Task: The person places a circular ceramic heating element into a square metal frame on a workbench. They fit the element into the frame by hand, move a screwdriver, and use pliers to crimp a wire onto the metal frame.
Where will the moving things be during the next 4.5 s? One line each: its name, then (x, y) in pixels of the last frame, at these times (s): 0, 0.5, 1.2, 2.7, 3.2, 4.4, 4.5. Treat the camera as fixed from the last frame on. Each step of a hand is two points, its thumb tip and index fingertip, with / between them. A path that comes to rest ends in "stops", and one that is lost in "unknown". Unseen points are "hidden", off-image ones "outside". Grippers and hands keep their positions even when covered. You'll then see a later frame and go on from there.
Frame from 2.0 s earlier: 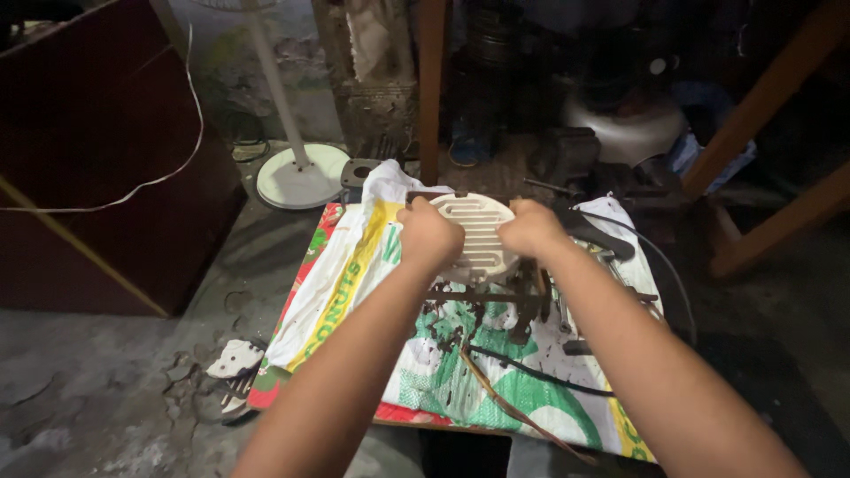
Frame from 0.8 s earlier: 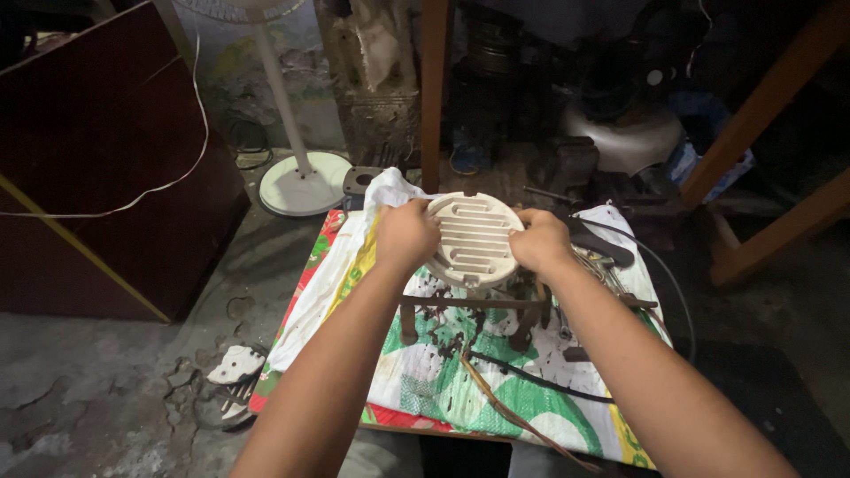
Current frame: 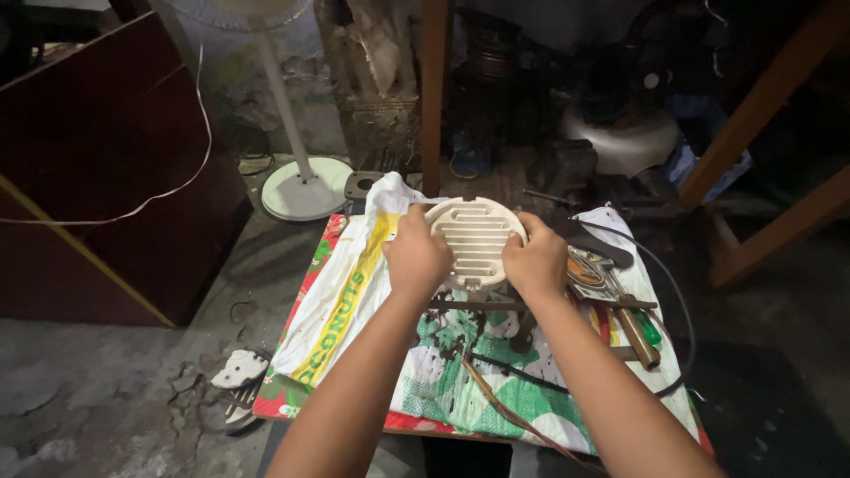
left hand: (438, 233)/(422, 209) (436, 225)/(415, 204) (433, 227)/(421, 194) (445, 239)/(433, 215) (452, 242)/(436, 222) (436, 226)/(433, 204) (436, 230)/(435, 205)
right hand: (515, 232)/(522, 214) (498, 244)/(521, 206) (502, 235)/(525, 208) (498, 241)/(496, 221) (511, 238)/(506, 213) (494, 302)/(458, 190) (481, 296)/(452, 178)

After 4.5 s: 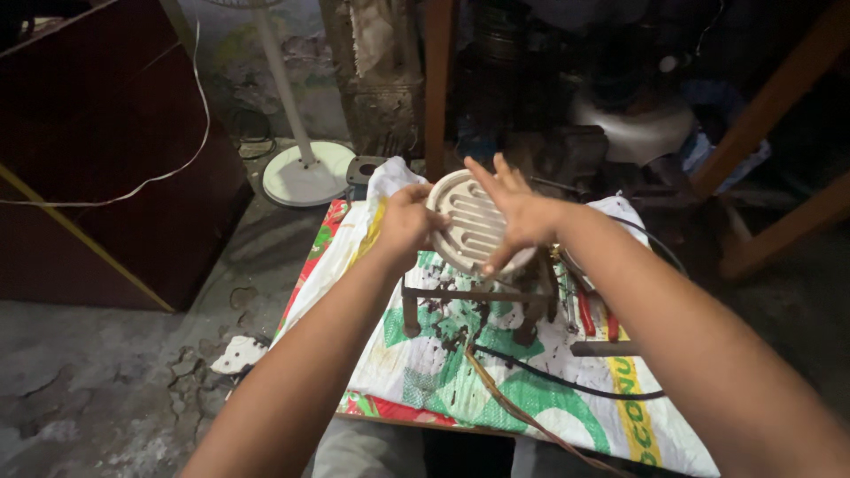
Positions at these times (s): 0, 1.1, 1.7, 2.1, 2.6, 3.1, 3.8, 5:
round white grooved ceramic heating plate: (478, 222) (472, 232) (471, 238) (475, 245) (480, 263) (481, 263) (475, 254) (497, 226)
left hand: (446, 216)/(444, 191) (415, 218)/(411, 241) (430, 216)/(406, 237) (427, 221)/(402, 233) (438, 249)/(428, 259) (434, 243)/(416, 239) (426, 235)/(424, 244) (450, 207)/(437, 222)
right hand: (492, 286)/(464, 162) (472, 285)/(438, 180) (475, 283)/(431, 191) (482, 288)/(430, 205) (468, 276)/(440, 229) (458, 244)/(479, 238) (499, 230)/(485, 220) (539, 196)/(538, 171)

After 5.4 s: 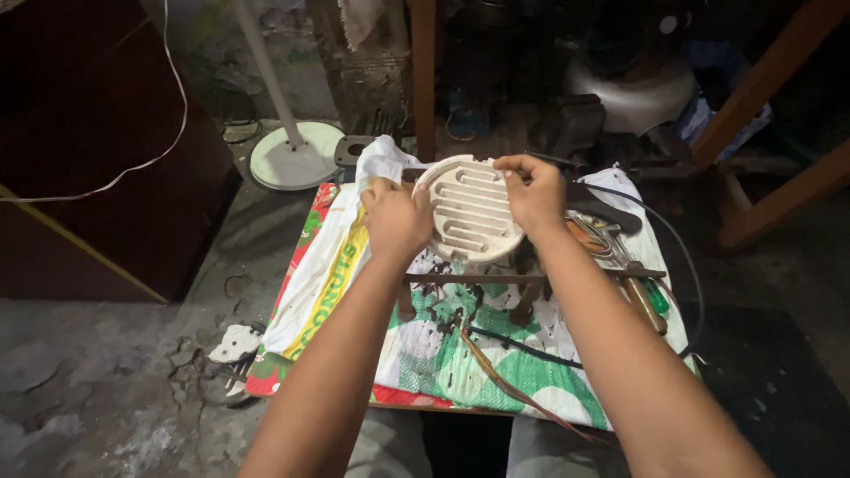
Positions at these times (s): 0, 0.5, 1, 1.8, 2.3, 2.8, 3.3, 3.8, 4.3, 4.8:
round white grooved ceramic heating plate: (471, 208) (467, 207) (465, 205) (466, 206) (462, 190) (461, 196) (462, 210) (475, 176) (468, 180) (469, 193)
left hand: (426, 188)/(407, 200) (424, 182)/(411, 205) (423, 182)/(415, 200) (422, 181)/(413, 197) (420, 171)/(414, 183) (423, 168)/(417, 181) (431, 174)/(422, 182) (442, 185)/(422, 182) (434, 180)/(420, 179) (436, 170)/(423, 181)
right hand: (508, 171)/(498, 164) (492, 183)/(491, 167) (485, 176)/(499, 154) (488, 177)/(497, 153) (490, 178)/(495, 149) (488, 177)/(493, 142) (479, 176)/(484, 160) (510, 152)/(521, 138) (507, 157)/(517, 147) (502, 160)/(512, 160)

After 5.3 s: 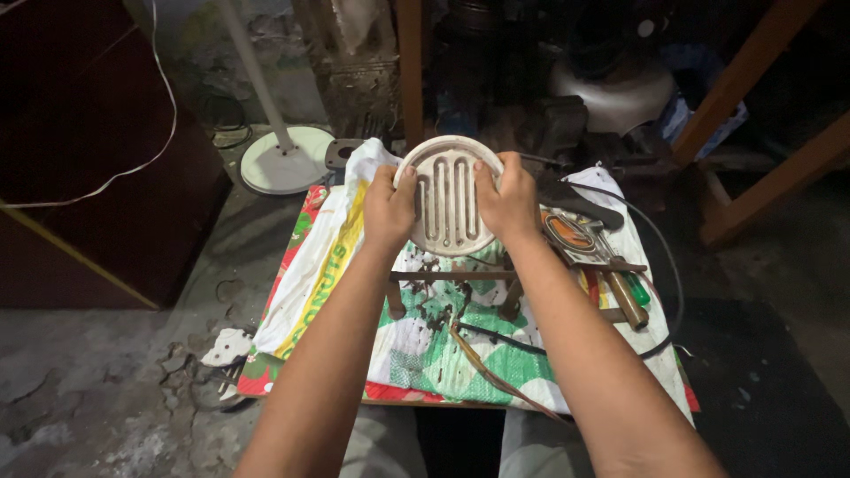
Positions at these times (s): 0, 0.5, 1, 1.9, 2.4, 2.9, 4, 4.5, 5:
left hand: (411, 169)/(408, 181) (414, 170)/(410, 180) (415, 183)/(402, 168) (398, 172)/(395, 176) (391, 170)/(392, 173) (387, 171)/(385, 174) (401, 173)/(389, 177) (397, 173)/(387, 177) (404, 175)/(388, 178)
right hand: (480, 162)/(493, 165) (481, 158)/(496, 157) (489, 173)/(495, 162) (467, 266)/(447, 153) (488, 235)/(494, 154) (494, 213)/(490, 190) (500, 209)/(494, 185) stops

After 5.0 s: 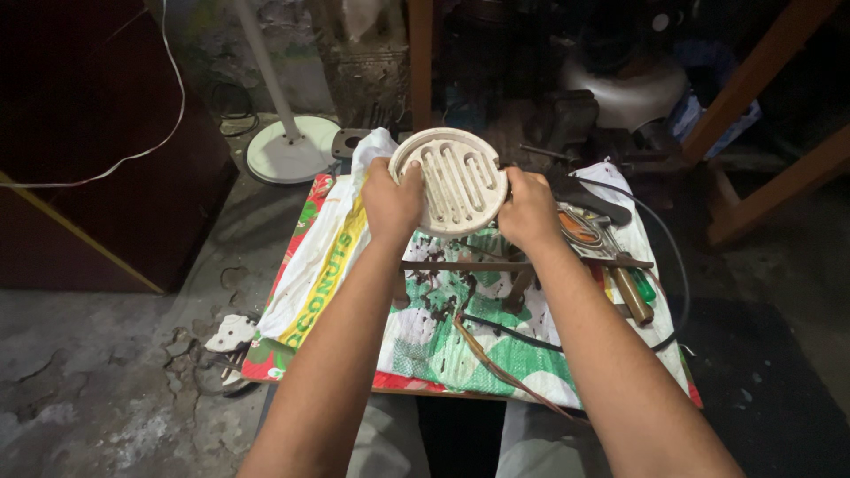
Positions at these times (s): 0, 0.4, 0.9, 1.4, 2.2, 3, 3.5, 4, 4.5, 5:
round white grooved ceramic heating plate: (448, 182) (448, 181) (449, 179) (453, 181) (469, 163) (458, 199) (458, 204) (464, 205) stops
left hand: (414, 164)/(398, 166) (416, 162)/(398, 167) (399, 161)/(396, 165) (400, 165)/(401, 175) (433, 168)/(439, 178) (423, 211)/(429, 217) (420, 216)/(419, 234) (407, 187)/(395, 185) (413, 194)/(406, 189) (416, 197)/(407, 198)
right hand: (511, 199)/(502, 177) (511, 197)/(502, 177) (509, 192)/(502, 177) (512, 177)/(510, 173) (515, 155)/(500, 165) (492, 205)/(487, 175) (495, 211)/(490, 181) (498, 210)/(497, 178) (496, 210)/(492, 194) (495, 209)/(496, 181)

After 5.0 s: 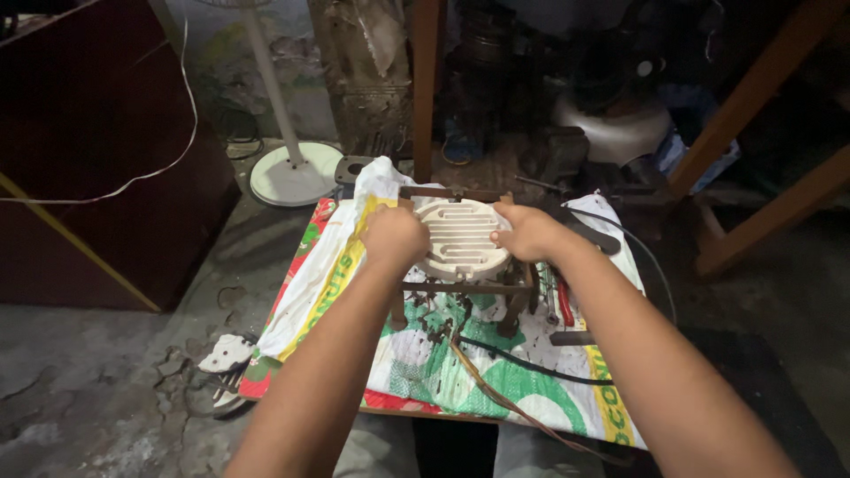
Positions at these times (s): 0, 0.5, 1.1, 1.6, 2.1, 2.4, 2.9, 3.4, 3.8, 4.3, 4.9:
right hand: (492, 237)/(492, 211) (510, 220)/(508, 209) (493, 240)/(503, 239) (493, 229)/(501, 242) (500, 225)/(502, 223) (501, 227)/(504, 225) (495, 229)/(502, 225) (494, 235)/(503, 231) (495, 239)/(504, 235) (491, 231)/(505, 232) (488, 228)/(501, 223)

